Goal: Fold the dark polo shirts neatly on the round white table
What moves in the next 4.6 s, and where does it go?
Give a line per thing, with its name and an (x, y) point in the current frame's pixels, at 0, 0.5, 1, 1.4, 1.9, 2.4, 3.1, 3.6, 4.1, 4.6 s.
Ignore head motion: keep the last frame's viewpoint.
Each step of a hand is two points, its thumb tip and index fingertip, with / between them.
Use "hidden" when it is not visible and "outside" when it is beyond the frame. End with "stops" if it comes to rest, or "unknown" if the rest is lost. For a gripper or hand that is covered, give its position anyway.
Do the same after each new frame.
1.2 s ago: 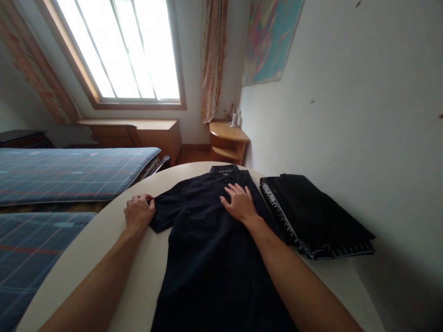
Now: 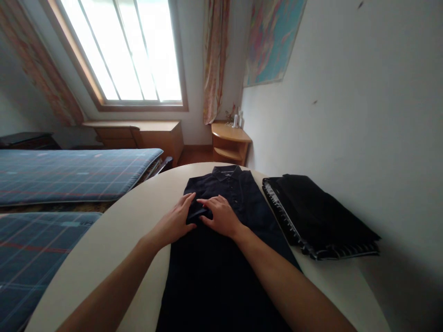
navy polo shirt: (218, 244) (218, 242) (218, 241) (216, 240) (216, 237) (216, 235) (217, 240) stops
left hand: (191, 221)/(197, 196) (181, 215)/(184, 208) (175, 216)/(183, 217) (182, 211)/(184, 207) (182, 214)/(192, 206) (180, 215)/(191, 204) (185, 212)/(191, 204) (180, 210)/(176, 214) (180, 209)/(174, 213) (188, 210)/(187, 208)
right hand: (201, 217)/(197, 202) (215, 197)/(210, 195) (209, 207)/(207, 201) (216, 207)/(207, 204) (194, 184)/(198, 176) (193, 181)/(190, 178) (188, 195)/(188, 186) (192, 212)/(194, 197) (193, 216)/(195, 198) (197, 197)/(195, 197)

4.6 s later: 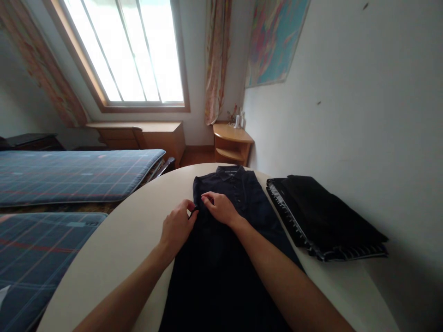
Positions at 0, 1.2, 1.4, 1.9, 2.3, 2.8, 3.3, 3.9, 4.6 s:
navy polo shirt: (221, 242) (234, 242) (237, 242) (238, 243) (240, 244) (232, 246) (229, 246) (230, 247) (234, 247)
left hand: (194, 211)/(193, 209) (216, 229)/(221, 233) (223, 232)/(229, 234) (235, 258)/(240, 231) (237, 254)/(236, 226) (224, 238)/(225, 212) (219, 232)/(219, 209) (198, 257)/(208, 271) (212, 291)/(225, 310)
right hand: (203, 197)/(200, 197) (214, 196)/(216, 185) (224, 193)/(223, 179) (229, 193)/(227, 184) (241, 200)/(235, 199) (231, 211)/(235, 196) (229, 205)/(229, 192) (228, 206)/(223, 200) (234, 200)/(227, 199)

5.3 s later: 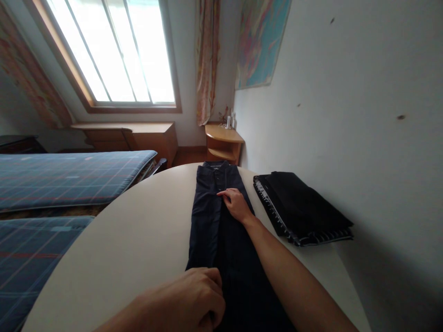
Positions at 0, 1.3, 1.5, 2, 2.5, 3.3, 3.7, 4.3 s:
navy polo shirt: (223, 238) (224, 238) (224, 237) (225, 239) (226, 242) (223, 230) stops
left hand: (209, 322)/outside outside/(271, 331) outside/(273, 328) outside/(256, 280) (216, 245)/(223, 221) (213, 248)/(221, 220) stops
right hand: (224, 196)/(216, 194) (222, 196)/(219, 190) (224, 196)/(220, 189) (221, 199)/(220, 194) (222, 205)/(223, 200) (211, 177)/(208, 175) (197, 180)/(197, 178) (197, 177)/(199, 173)

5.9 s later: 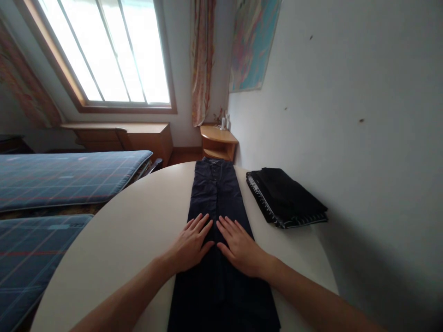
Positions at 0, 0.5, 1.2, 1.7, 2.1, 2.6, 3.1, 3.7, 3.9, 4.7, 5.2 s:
navy polo shirt: (219, 231) (220, 233) (220, 230) (219, 232) (220, 232) (220, 221) (219, 235) (222, 243) (220, 231) (223, 260) (221, 248)
left hand: (213, 243)/(215, 223) (204, 313)/(214, 302) outside/(216, 322) (186, 297)/(198, 301) unknown
right hand: (218, 246)/(216, 224) (251, 323)/(238, 309) outside/(229, 299) (231, 317)/(224, 294) outside (241, 202)/(233, 197) (238, 221)/(233, 213) (242, 209)/(237, 210) (237, 194)/(232, 192) (245, 242)/(240, 239) (241, 192)/(238, 189)

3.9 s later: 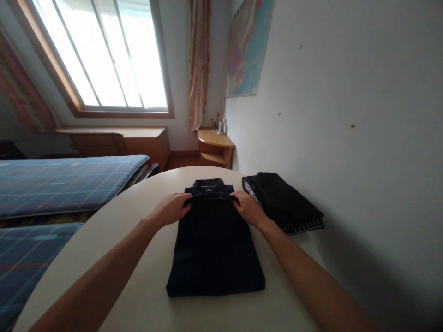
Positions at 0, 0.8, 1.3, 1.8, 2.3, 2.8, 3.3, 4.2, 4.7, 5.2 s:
navy polo shirt: (215, 240) (217, 272) (214, 259) (215, 254) (213, 249) (215, 250) (210, 245) (207, 249) stops
left hand: (190, 205)/(191, 205) (184, 259)/(188, 260) (187, 205)/(186, 206) (188, 201)/(189, 202) (190, 203)/(191, 195) (210, 229)/(206, 212) (202, 224)/(196, 205) (185, 203)/(182, 194) (183, 197)/(180, 190) (183, 199)/(182, 189)
right hand: (233, 200)/(227, 198) (240, 251)/(235, 248) (235, 198)/(233, 196) (231, 196)/(229, 195) (221, 203)/(217, 199) (206, 218)/(207, 203) (223, 199)/(223, 191) (228, 197)/(230, 193) (230, 191)/(229, 188) (204, 214)/(201, 202)

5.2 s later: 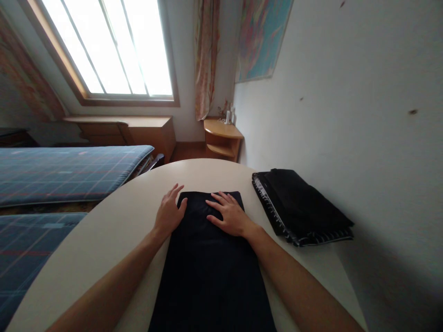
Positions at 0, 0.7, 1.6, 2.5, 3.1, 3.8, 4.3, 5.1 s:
navy polo shirt: (211, 254) (203, 241) (200, 228) (199, 228) (202, 228) (219, 224) (203, 228) (200, 231)
left hand: (186, 197)/(184, 185) (207, 235)/(211, 212) (216, 246)/(215, 212) (229, 280)/(226, 256) (203, 218)/(202, 201) (175, 200)/(177, 196) (169, 202)/(172, 199) (167, 199)/(170, 196)
right hand: (208, 215)/(206, 201) (235, 194)/(243, 196) (238, 196)/(243, 199) (239, 197)/(243, 199) (240, 195)/(242, 195) (249, 184)/(251, 182) (211, 185)/(215, 184) (162, 252)/(175, 231)

